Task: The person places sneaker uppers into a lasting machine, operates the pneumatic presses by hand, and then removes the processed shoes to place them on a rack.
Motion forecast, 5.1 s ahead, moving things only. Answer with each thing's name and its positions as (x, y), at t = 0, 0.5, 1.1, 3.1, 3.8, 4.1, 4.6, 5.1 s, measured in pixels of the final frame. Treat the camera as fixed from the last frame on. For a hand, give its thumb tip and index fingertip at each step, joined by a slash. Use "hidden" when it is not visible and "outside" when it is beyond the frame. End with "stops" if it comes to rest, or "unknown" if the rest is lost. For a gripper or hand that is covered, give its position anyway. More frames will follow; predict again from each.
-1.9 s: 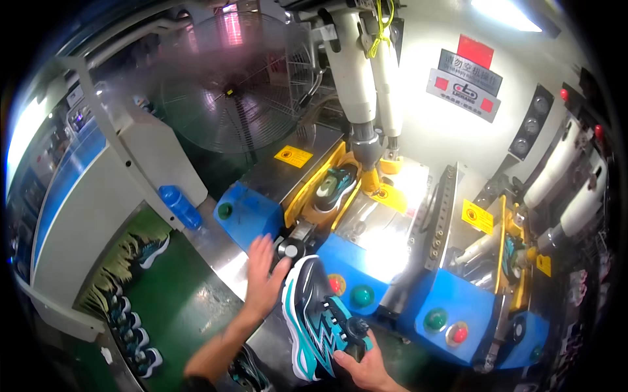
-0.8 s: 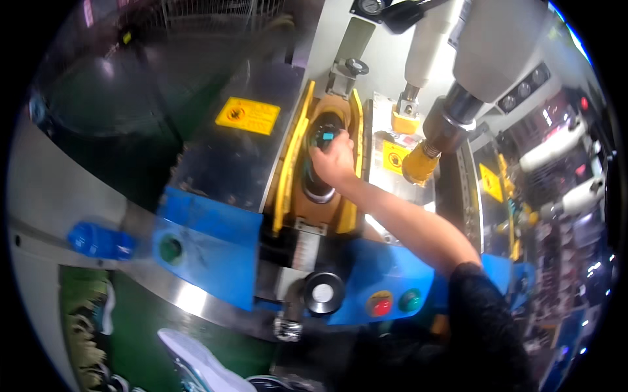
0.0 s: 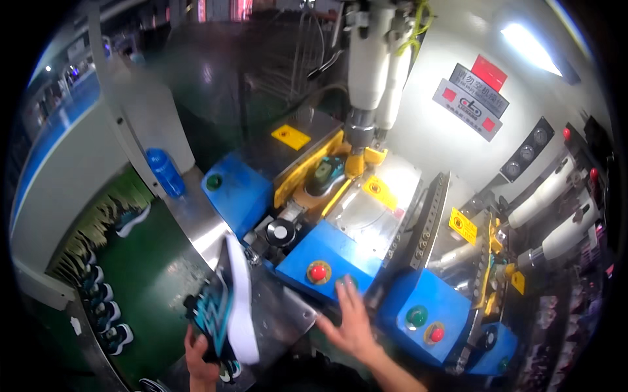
black and teal sneaker: (224, 306) outside (144, 377) hidden hidden hidden hidden hidden
black and teal sneaker: (230, 368) (230, 368) (193, 339) hidden hidden hidden hidden hidden
black and teal sneaker: (117, 339) (117, 339) (117, 339) (117, 339) (159, 371) outside (477, 387) (474, 389)
left hand: (205, 343)/(201, 320) outside (132, 362)/(143, 358) outside (131, 391)/(121, 382) (162, 385)/(159, 356) (455, 365)/(455, 336) (483, 288)/(478, 271)
right hand: (319, 324)/(341, 287) outside (190, 360)/(206, 343) (136, 366)/(137, 349) (155, 379)/(168, 378) outside outside outside

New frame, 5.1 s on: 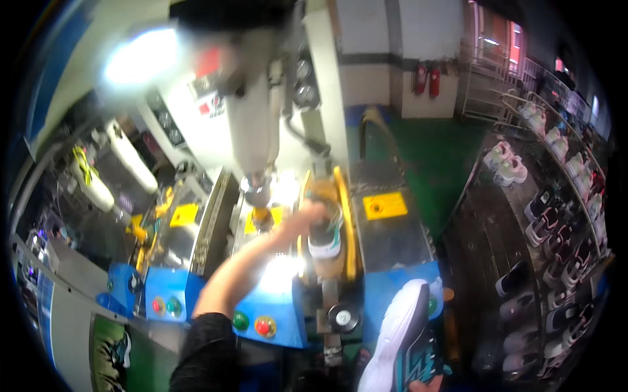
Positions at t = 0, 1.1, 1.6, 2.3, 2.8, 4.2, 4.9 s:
black and teal sneaker: (404, 343) (325, 221) (300, 242) (300, 242) (300, 242) (300, 242) hidden
black and teal sneaker: (325, 227) (240, 376) (217, 380) (195, 382) (219, 382) stops
black and teal sneaker: (122, 350) (122, 350) (122, 350) (122, 350) (122, 350) (160, 363) (146, 273)
left hand: (332, 217)/(320, 204) (227, 389)/(226, 381) (206, 373)/(211, 365) outside outside (139, 354)/(139, 346) (142, 229)/(147, 229)
right hand: (413, 370)/(424, 346) (321, 219)/(339, 207) (213, 322)/(209, 304) outside (128, 382)/(123, 375) (173, 380)/(180, 361) (147, 287)/(162, 275)

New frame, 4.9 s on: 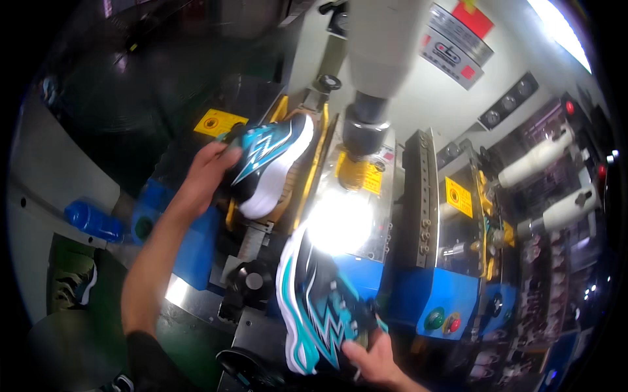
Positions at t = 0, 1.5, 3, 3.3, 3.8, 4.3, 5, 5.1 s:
black and teal sneaker: (270, 162) outside outside outside hidden hidden hidden hidden
black and teal sneaker: (250, 370) hidden outside outside hidden hidden hidden hidden
black and teal sneaker: (324, 309) (330, 231) stops
left hand: (232, 157)/(231, 156) outside unknown
right hand: (343, 343)/(349, 305) outside/(339, 390) outside unknown

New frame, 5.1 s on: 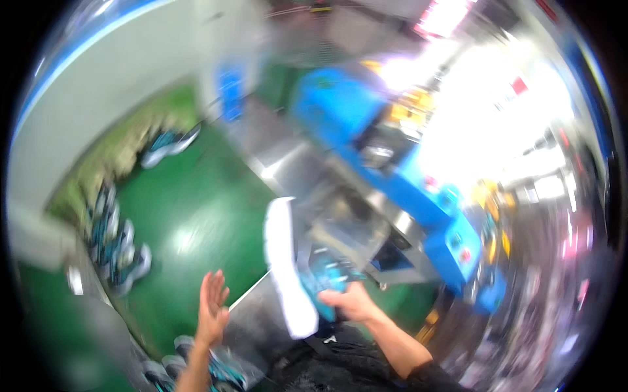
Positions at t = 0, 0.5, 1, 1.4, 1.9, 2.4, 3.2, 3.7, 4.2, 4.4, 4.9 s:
black and teal sneaker: hidden (526, 230) (494, 227) (513, 248) (439, 284) (400, 282) (282, 308) (292, 262) stops
black and teal sneaker: (304, 272) (485, 281) (510, 298) (513, 274) (499, 223) (507, 222) hidden hidden hidden hidden hidden
black and teal sneaker: (170, 145) (170, 145) (170, 145) (170, 145) (170, 145) (170, 145) (170, 145) (170, 145) (162, 161) (169, 204) (206, 254)
left hand: (221, 313)/(204, 278) (484, 291)/(477, 268) (499, 231)/(496, 212) (520, 248)/(506, 236) (447, 293)/(425, 290) (414, 284)/(400, 285) (319, 330)/(284, 324) (176, 289)/(165, 275) (169, 291)/(167, 280) (168, 288)/(165, 276) (187, 294)/(215, 246)
right hand: (311, 301)/(310, 290) (492, 298)/(484, 288) (510, 314)/(508, 311) (517, 287)/(511, 284) (499, 220)/(499, 221) (504, 223)/(512, 219) (553, 331)/(551, 342) (192, 308)/(191, 294) (156, 165)/(156, 150) (165, 209)/(168, 188) (302, 281)/(309, 206)

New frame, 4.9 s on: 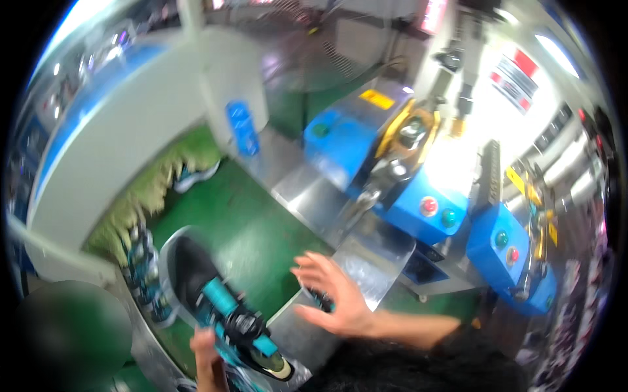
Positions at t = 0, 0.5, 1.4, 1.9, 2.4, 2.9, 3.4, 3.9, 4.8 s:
black and teal sneaker: (318, 294) (318, 294) (318, 294) (318, 294) (318, 294) (318, 294) (328, 297) (395, 355) hidden
black and teal sneaker: (411, 134) (411, 134) (348, 133) (292, 196) (340, 213) (431, 314) (293, 373) (375, 372) hidden
black and teal sneaker: (224, 304) (454, 262) (418, 133) (409, 131) (433, 136) stops
left hand: (209, 335)/(232, 295) (426, 243)/(407, 234) (333, 126)/(330, 125) (304, 220)/(290, 215) (344, 244)/(326, 235) (460, 338)/(428, 308) (247, 363)/(256, 352) (388, 357)/(396, 341) unknown
right hand: (296, 325)/(298, 268) (466, 274)/(462, 258) (429, 129)/(422, 133) (406, 124)/(418, 121) (445, 238)/(454, 211) (445, 307)/(425, 317) (316, 321)/(333, 301) (430, 390)/(441, 371) unknown

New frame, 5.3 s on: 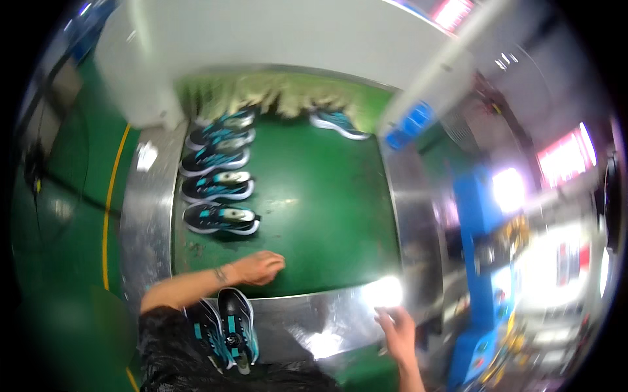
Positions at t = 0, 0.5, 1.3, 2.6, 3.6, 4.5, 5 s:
black and teal sneaker: hidden hidden (540, 343) (501, 338) (457, 329) (382, 299) (382, 299)
black and teal sneaker: (222, 219) (229, 242) (451, 325) (511, 336) (526, 333) hidden hidden
black and teal sneaker: (339, 122) (339, 122) (339, 122) (339, 122) (339, 122) (339, 122) (360, 142)
left hand: (278, 280)/(287, 271) (242, 274)/(251, 265) (489, 344)/(484, 325) (502, 352)/(494, 335) (467, 330)/(458, 327) (373, 290)/(362, 269) (263, 230)/(268, 215)
right hand: (377, 319)/(383, 306) (239, 236)/(241, 219) (490, 360)/(488, 344) (519, 335)/(517, 336) (503, 311)/(510, 304) (431, 310)/(429, 305) (345, 133)/(346, 116)

